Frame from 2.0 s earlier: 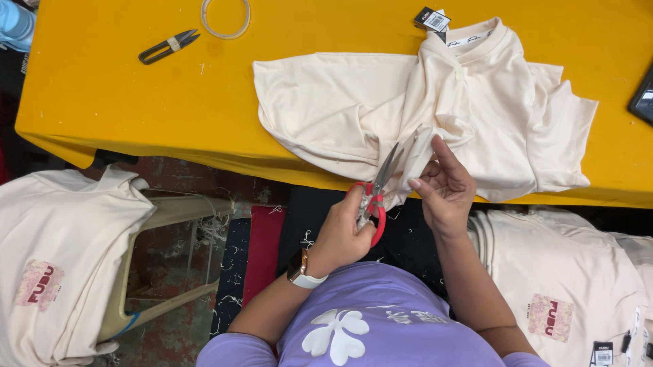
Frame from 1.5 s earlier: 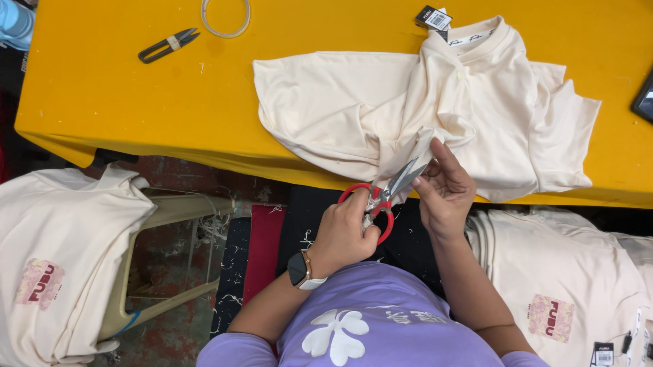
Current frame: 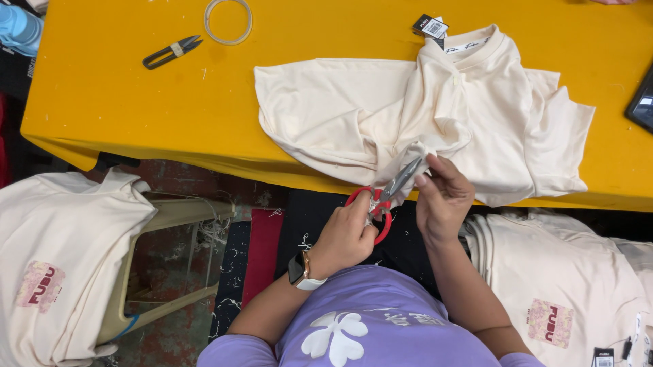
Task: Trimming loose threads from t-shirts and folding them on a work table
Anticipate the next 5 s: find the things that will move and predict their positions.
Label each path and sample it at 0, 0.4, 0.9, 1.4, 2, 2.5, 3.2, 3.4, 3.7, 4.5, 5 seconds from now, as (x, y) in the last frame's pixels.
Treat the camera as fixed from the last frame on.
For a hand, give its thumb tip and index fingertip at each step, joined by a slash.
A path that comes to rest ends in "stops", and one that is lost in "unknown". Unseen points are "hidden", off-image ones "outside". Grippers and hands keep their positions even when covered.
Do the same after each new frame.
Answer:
left hand: (367, 227)/(372, 204) (370, 225)/(376, 200) (368, 229)/(371, 208) (369, 226)/(375, 206) (373, 221)/(381, 204) (371, 229)/(376, 207) (371, 226)/(374, 204) (373, 227)/(375, 203) (371, 226)/(378, 207) (374, 228)/(381, 215) (379, 225)/(383, 204)
right hand: (419, 178)/(437, 154) (410, 183)/(435, 148) (416, 177)/(438, 146) (412, 181)/(443, 143) (409, 187)/(437, 150) (412, 185)/(442, 146) (414, 181)/(444, 142) (413, 183)/(446, 144) (413, 182)/(446, 147) (429, 182)/(446, 158) (417, 185)/(451, 145)

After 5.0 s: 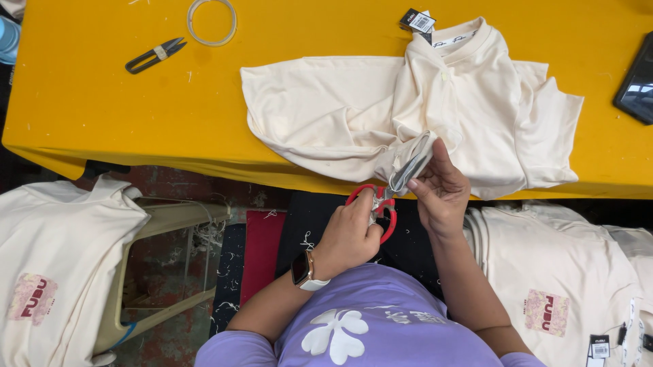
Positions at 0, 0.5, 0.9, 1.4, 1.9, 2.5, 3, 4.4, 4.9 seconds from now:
red-handled scissors: (384, 197) (382, 201) (385, 203) (379, 203) (380, 204) (384, 203) (382, 200) outside (174, 99)
cream FUBU t-shirt: (421, 112) (421, 111) (422, 111) (420, 111) (420, 112) (420, 112) (421, 112) (409, 105) (388, 102)
left hand: (371, 224)/(375, 203) (368, 229)/(372, 208) (370, 231)/(377, 210) (366, 231)/(370, 206) (365, 230)/(371, 209) (370, 230)/(377, 215) (368, 227)/(374, 207) (181, 14)/outside (284, 63)/(273, 43)
right hand: (409, 183)/(440, 141) (411, 184)/(440, 145) (414, 185)/(439, 148) (411, 183)/(443, 142) (418, 180)/(442, 148) (408, 186)/(440, 146) (408, 186)/(442, 144) (529, 166)/(546, 145) (543, 120)/(572, 120)

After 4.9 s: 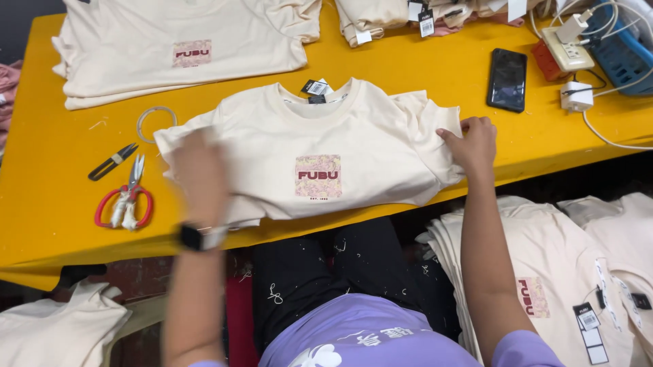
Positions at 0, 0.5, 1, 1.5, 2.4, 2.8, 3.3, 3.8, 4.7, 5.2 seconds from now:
cream FUBU t-shirt: (311, 153) (316, 157) (307, 155) (300, 153) (306, 158) (306, 158) (307, 160) (301, 155) (303, 164) (298, 160)
left hand: (217, 146)/(205, 134) (386, 153)/(379, 142) (311, 160)/(301, 138) (349, 190)/(356, 185) (372, 246)/(363, 233) (360, 222)/(362, 215) (335, 201)/(340, 192) (296, 195)/(304, 172) (315, 217)/(330, 200) (320, 212)/(316, 195)
right hand: (440, 134)/(463, 128) (470, 137)/(474, 118) (395, 161)/(386, 146) (372, 188)/(368, 199) (376, 234)/(377, 235) (378, 233)/(388, 232) (440, 213)/(414, 190) (446, 196)/(431, 183) (448, 187)/(414, 165) (432, 200)/(393, 199)

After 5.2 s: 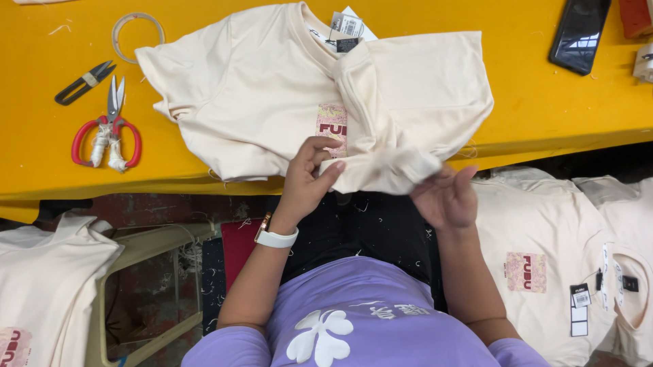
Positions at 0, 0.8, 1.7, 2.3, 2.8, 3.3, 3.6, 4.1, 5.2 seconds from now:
red-handled scissors: (111, 126) (111, 126) (99, 109) (342, 162) (351, 199) (353, 191) (358, 192) (361, 188) (363, 190)
left hand: (340, 167)/(338, 146) (345, 148)/(362, 93) (117, 137)/(90, 127) (373, 178)/(362, 167) (346, 220)/(349, 193) (347, 214)/(350, 191) (351, 215)/(354, 192) (355, 215)/(357, 193) (354, 214)/(356, 199)
right hand: (477, 169)/(433, 162) (485, 136)/(473, 142) (369, 170)/(398, 118) (392, 163)/(424, 112) (396, 164)/(409, 137) (388, 171)/(414, 130) (388, 172)/(415, 129) (386, 173)/(412, 131) (396, 165)/(414, 136)

